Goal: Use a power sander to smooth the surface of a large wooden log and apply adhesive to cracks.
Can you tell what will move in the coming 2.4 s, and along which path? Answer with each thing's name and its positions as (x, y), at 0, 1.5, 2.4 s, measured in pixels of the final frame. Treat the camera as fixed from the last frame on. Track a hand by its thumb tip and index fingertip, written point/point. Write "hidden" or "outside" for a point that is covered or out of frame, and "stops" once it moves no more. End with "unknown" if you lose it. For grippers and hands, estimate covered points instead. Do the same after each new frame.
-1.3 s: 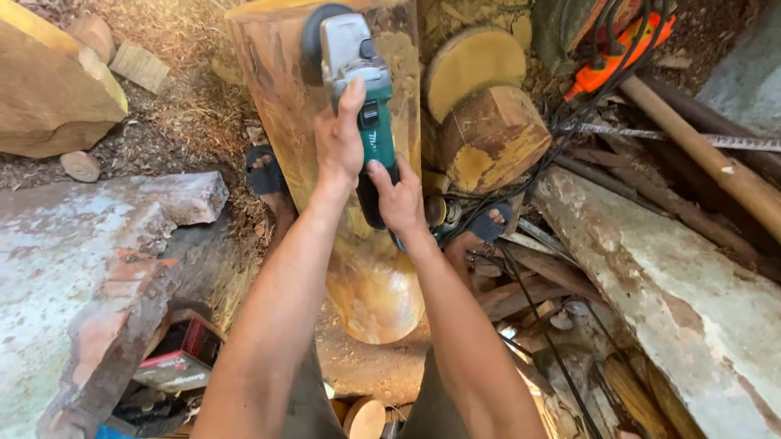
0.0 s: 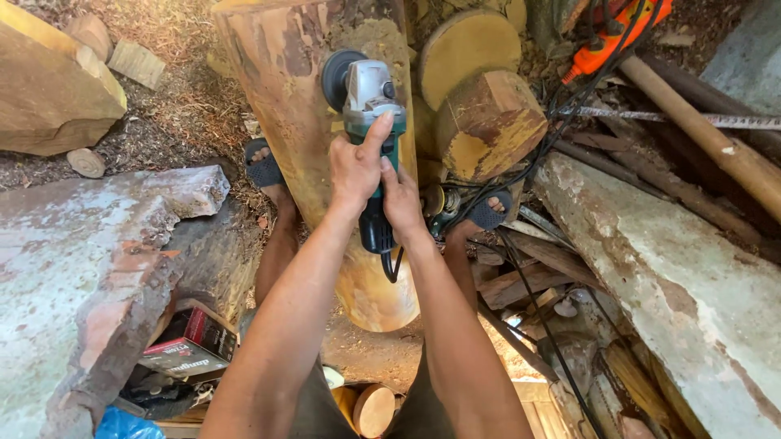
teal angle grinder with sanding disc: (372, 144) (361, 195) (354, 146)
left hand: (388, 120)/(377, 149) (371, 190)/(370, 196) (359, 121)/(365, 142)
right hand: (387, 161)/(372, 163) (372, 217)/(373, 199) (366, 175)/(362, 176)

